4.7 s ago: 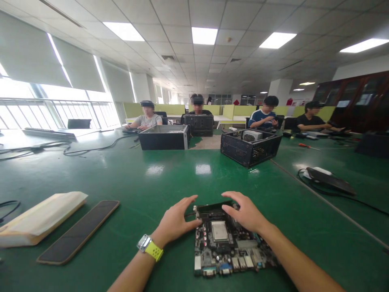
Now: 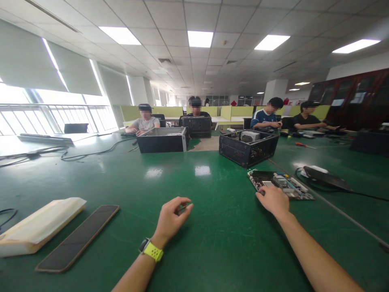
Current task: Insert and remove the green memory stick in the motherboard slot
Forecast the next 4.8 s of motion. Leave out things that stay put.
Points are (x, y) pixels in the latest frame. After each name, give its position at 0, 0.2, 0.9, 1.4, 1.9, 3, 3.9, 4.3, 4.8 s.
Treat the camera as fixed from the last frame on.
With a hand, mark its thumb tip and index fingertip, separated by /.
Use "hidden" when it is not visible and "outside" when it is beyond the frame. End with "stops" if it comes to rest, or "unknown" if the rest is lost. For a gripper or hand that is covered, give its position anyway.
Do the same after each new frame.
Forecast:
black motherboard: (280, 184) (279, 185) (278, 185) (234, 240) (233, 249) stops
green memory stick: (263, 173) (263, 173) (263, 173) (263, 173) (217, 211) stops
left hand: (192, 206)/(191, 204) (189, 205)/(188, 206) (187, 212)/(183, 212) (199, 214)/(199, 203) (198, 222)/(200, 213) (196, 214)/(200, 212) stops
right hand: (259, 193)/(260, 192) (259, 191)/(260, 190) (258, 192)/(260, 196) (224, 244)/(211, 233) (232, 208)/(228, 208) (230, 210)/(226, 210) (231, 210)/(228, 212) stops

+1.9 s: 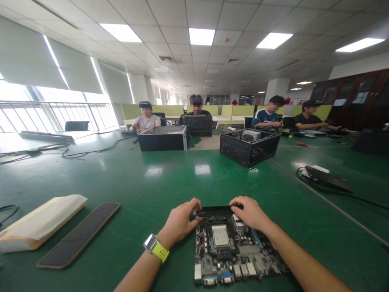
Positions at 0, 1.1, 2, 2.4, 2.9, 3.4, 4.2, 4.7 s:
left hand: (199, 220)/(201, 211) (196, 213)/(201, 211) (197, 212)/(200, 212) (197, 212)/(201, 211) (197, 212)/(201, 211) (197, 213)/(201, 212) (195, 203)/(195, 209) (193, 204)/(191, 200)

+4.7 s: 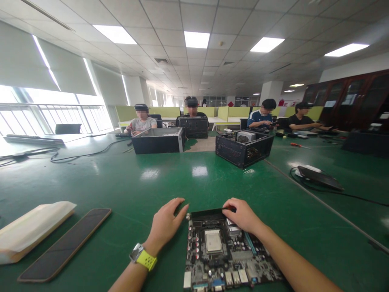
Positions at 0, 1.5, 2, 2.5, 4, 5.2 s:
black motherboard: (227, 251) (227, 251) (227, 251) (227, 251) (227, 251) (242, 226)
green memory stick: (208, 213) (208, 213) (208, 212) (208, 213) (209, 213) (221, 202)
left hand: (187, 207)/(186, 204) (191, 213)/(190, 216) (192, 213)/(191, 216) unknown
right hand: (225, 210)/(224, 213) (225, 210)/(224, 213) (226, 210)/(224, 213) (225, 211)/(224, 213) (226, 211)/(224, 213) (206, 243)/(208, 241)

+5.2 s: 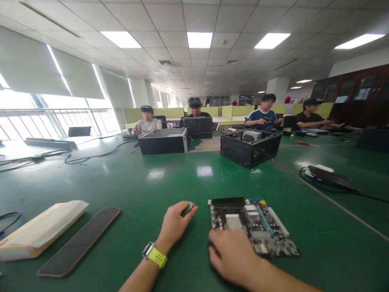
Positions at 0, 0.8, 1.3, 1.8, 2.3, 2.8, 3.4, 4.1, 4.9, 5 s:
black motherboard: (250, 227) (280, 183) (241, 244) (241, 252) stops
green memory stick: (228, 202) (228, 202) (228, 202) (221, 216) stops
left hand: (196, 208)/(196, 210) (197, 208)/(195, 215) (207, 227)/(207, 208) (204, 226)/(203, 218) (200, 217)/(201, 217) (201, 214)/(202, 214) stops
right hand: (214, 244)/(216, 242) (262, 197)/(265, 198) outside/(213, 279) (236, 212)/(233, 214) (235, 212)/(234, 214) (235, 211)/(235, 213) (236, 213)/(236, 216) stops

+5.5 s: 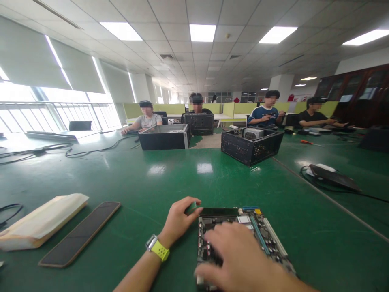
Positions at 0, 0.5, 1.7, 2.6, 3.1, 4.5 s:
black motherboard: (242, 243) (286, 190) (240, 234) (237, 252) stops
left hand: (201, 209)/(201, 206) (197, 207)/(197, 205) (205, 219)/(203, 201) (198, 217)/(201, 214) stops
right hand: (204, 256)/(208, 249) (259, 194)/(260, 197) outside/(208, 275) (234, 215)/(234, 216) stops

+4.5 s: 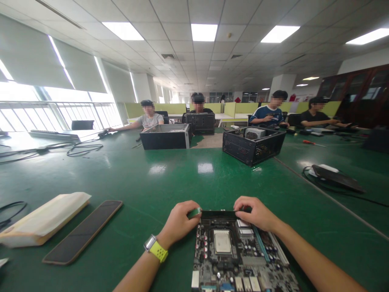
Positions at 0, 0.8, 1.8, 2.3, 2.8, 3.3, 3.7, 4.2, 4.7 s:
black motherboard: (239, 251) (239, 251) (239, 249) (276, 194) (280, 191) (240, 242) (237, 253) stops
green memory stick: (218, 214) (218, 215) (258, 179) (258, 179) (258, 179) (220, 208) (224, 217) (220, 218) (220, 218)
left hand: (199, 215)/(202, 215) (199, 217)/(203, 217) (192, 199)/(192, 201) (192, 200)/(192, 202) (197, 204)/(197, 204) (207, 220)/(208, 198) (204, 221)/(208, 208) (201, 221)/(207, 219) (203, 220)/(207, 220)
right hand: (238, 214)/(238, 215) (238, 215)/(237, 216) (187, 280)/(194, 282) (254, 205)/(254, 205) (255, 202)/(260, 206) (236, 207)/(233, 198) (232, 222)/(227, 216) (234, 216)/(229, 218) (237, 216)/(232, 218)

